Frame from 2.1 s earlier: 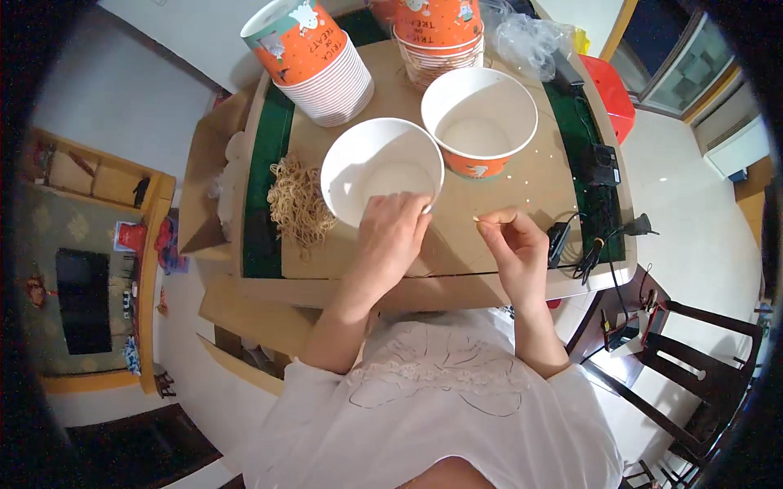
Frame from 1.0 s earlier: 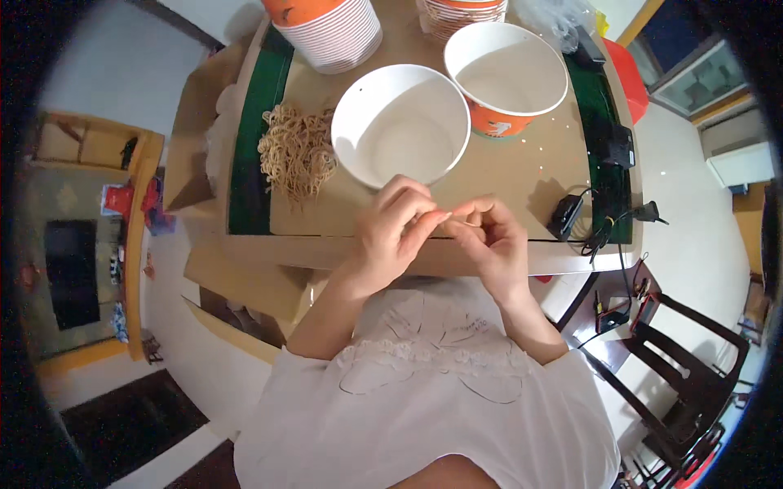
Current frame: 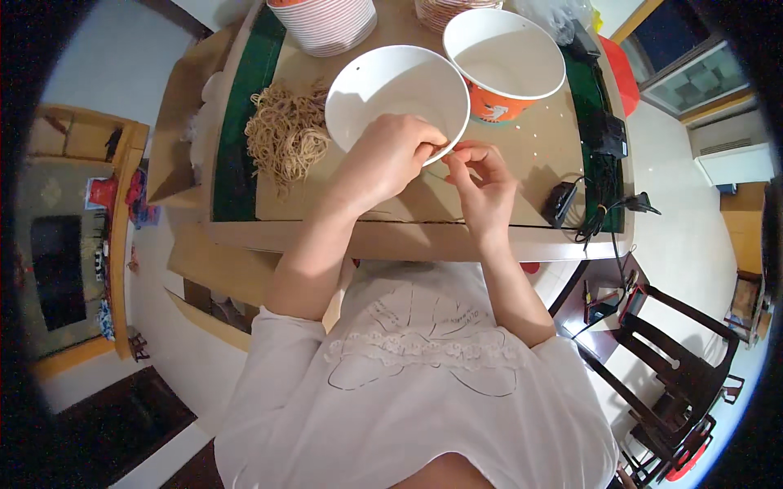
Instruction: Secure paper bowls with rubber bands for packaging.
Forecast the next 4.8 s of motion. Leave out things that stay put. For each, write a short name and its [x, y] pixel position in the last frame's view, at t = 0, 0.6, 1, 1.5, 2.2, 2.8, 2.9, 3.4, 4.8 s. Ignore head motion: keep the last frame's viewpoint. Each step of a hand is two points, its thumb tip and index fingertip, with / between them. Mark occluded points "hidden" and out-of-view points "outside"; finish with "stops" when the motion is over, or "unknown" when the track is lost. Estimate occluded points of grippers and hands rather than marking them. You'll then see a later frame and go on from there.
orange Halloween paper bucket: [398, 105] [393, 112] [402, 117] [401, 120] [393, 109] [394, 118] [396, 122] [381, 118] [383, 115]
piece of tan twine: [438, 175] [443, 129] [410, 174] [456, 156] [454, 125] [457, 140] [455, 139] [410, 173] [451, 142]
left hand: [428, 149]/[441, 144] [431, 110]/[430, 115] [438, 120]/[447, 119] [447, 140]/[445, 134] [447, 149]/[443, 147] [449, 145]/[442, 141] [452, 143]/[447, 146] [446, 135]/[449, 142] [440, 143]/[435, 141]
right hand: [449, 158]/[453, 157] [439, 195]/[432, 181] [470, 122]/[460, 111] [467, 132]/[462, 126] [458, 121]/[456, 124] [464, 136]/[460, 131] [464, 141]/[461, 135] stops

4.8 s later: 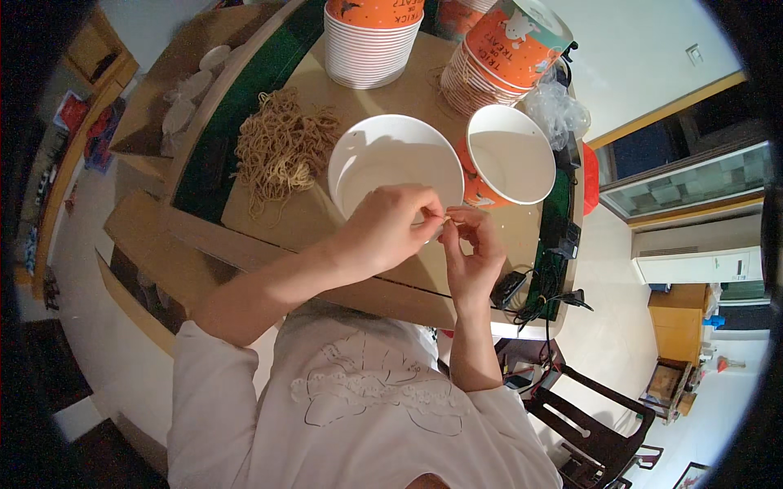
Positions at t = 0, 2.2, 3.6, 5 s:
piece of tan twine: [444, 221] [431, 210] [433, 216] [438, 201]
left hand: [437, 222]/[433, 217] [432, 201]/[425, 200] [432, 203]/[423, 198] [420, 173]/[419, 180]
right hand: [447, 224]/[453, 215] [432, 224]/[441, 217] [431, 224]/[439, 216] [453, 225]/[448, 215]

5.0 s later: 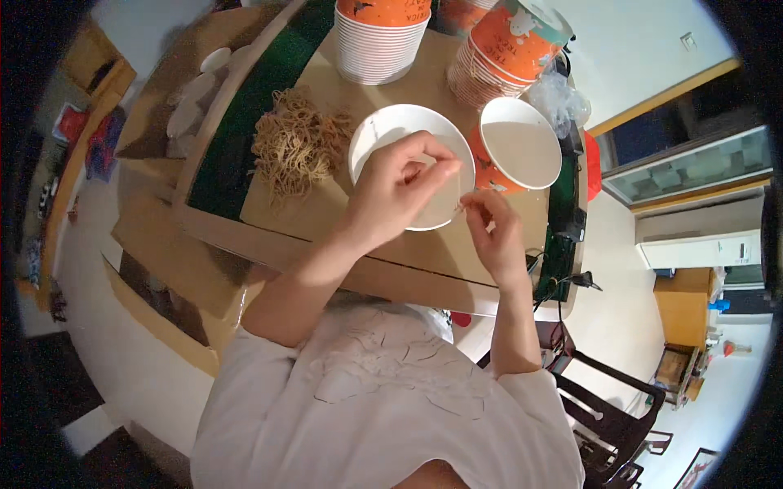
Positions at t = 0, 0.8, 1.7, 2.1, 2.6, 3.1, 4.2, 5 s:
orange Halloween paper bucket: [411, 166] [399, 145] [412, 197] [430, 221] [456, 195] [456, 195] [456, 195] [453, 175]
piece of tan twine: [459, 187] [416, 225] [425, 170] [360, 152] [415, 205] [370, 237] [413, 198] [402, 165]
left hand: [445, 161]/[444, 168] [449, 167]/[451, 158] [491, 87]/[478, 80] [311, 156]/[307, 164] [397, 246]/[414, 248] [379, 258]/[387, 257] [447, 257]/[438, 253] [430, 211]/[440, 211]
right hand: [471, 211]/[466, 201] [427, 214]/[453, 175] [459, 172]/[465, 156] [454, 174]/[456, 160] [429, 279]/[427, 263] [460, 252]/[455, 246] [446, 268]/[463, 254] [441, 236]/[442, 237]

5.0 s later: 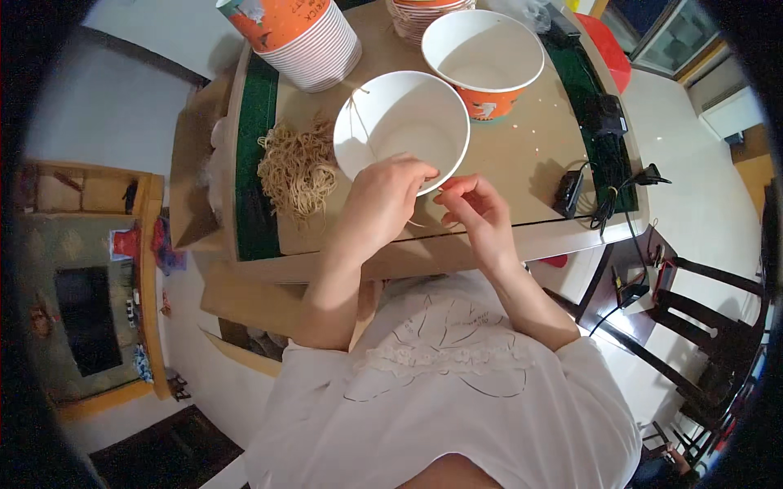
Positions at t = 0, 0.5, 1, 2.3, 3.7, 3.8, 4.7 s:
orange Halloween paper bucket: [401, 133] [394, 134] [386, 138] [377, 159] [369, 165] [370, 166] [355, 166]
piece of tan twine: [369, 147] [362, 147] [358, 155] [353, 173] [358, 185] stops
left hand: [418, 176]/[430, 171] [425, 179]/[435, 169] [427, 165]/[426, 161] [453, 179]/[449, 172] [447, 174]/[448, 171] [448, 175]/[449, 171] [432, 166]/[429, 162]
right hand: [447, 195]/[449, 195] [448, 188]/[448, 190] [449, 196]/[449, 188] [460, 152]/[457, 148] [468, 174]/[462, 162] [467, 174]/[462, 164] [451, 175]/[452, 149]

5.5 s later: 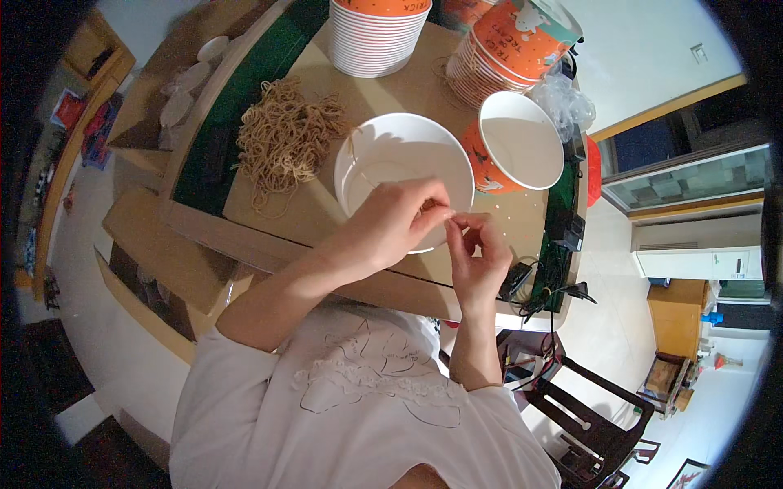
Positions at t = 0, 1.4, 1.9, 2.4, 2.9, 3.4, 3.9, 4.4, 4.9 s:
orange Halloween paper bucket: [404, 181] [405, 186] [372, 185] [397, 222] [404, 227] [407, 232] [499, 157] [557, 7] [523, 35]
piece of tan twine: [365, 177] [368, 182] [345, 192] [387, 169] [435, 168] [473, 232] hidden hidden hidden
left hand: [441, 207]/[437, 201] [444, 220]/[441, 211] [480, 188]/[478, 192] [355, 150]/[357, 134] [372, 182]/[384, 174] [373, 191]/[377, 195] [406, 145]/[419, 69] [411, 158]/[414, 148] [413, 187]/[414, 182]
right hand: [450, 226]/[455, 221] [458, 227]/[464, 223] [467, 240]/[478, 226] [468, 224]/[470, 213] [478, 205]/[474, 202] [448, 243]/[445, 203] [600, 161]/[613, 106] [593, 20]/outside [545, 67]/[555, 25]

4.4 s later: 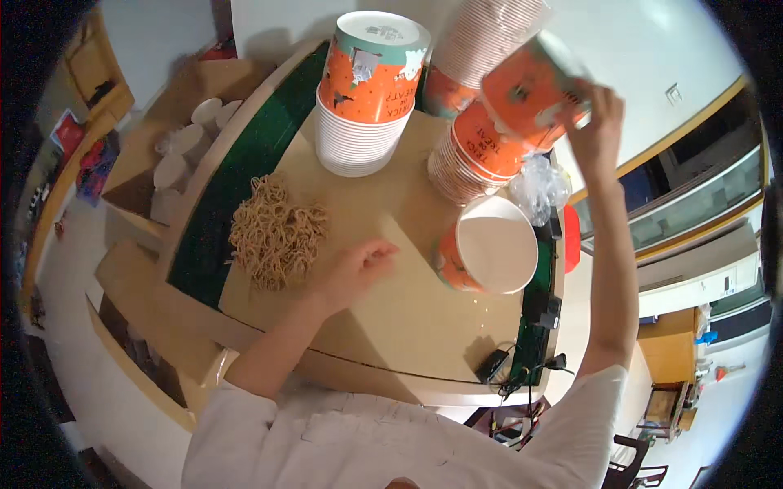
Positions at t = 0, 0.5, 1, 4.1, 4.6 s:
orange Halloween paper bucket: [535, 92] [497, 127] [503, 149] stops
orange Halloween paper bucket: [489, 246] [489, 246] [474, 256] [458, 277] [458, 277]
left hand: [391, 267]/[394, 254] [394, 293]/[394, 285] [307, 304]/[310, 299] unknown
right hand: [570, 109]/[577, 83] [521, 166]/[532, 124] [450, 294]/[456, 293] [323, 229]/[327, 218] [373, 375]/[384, 338]

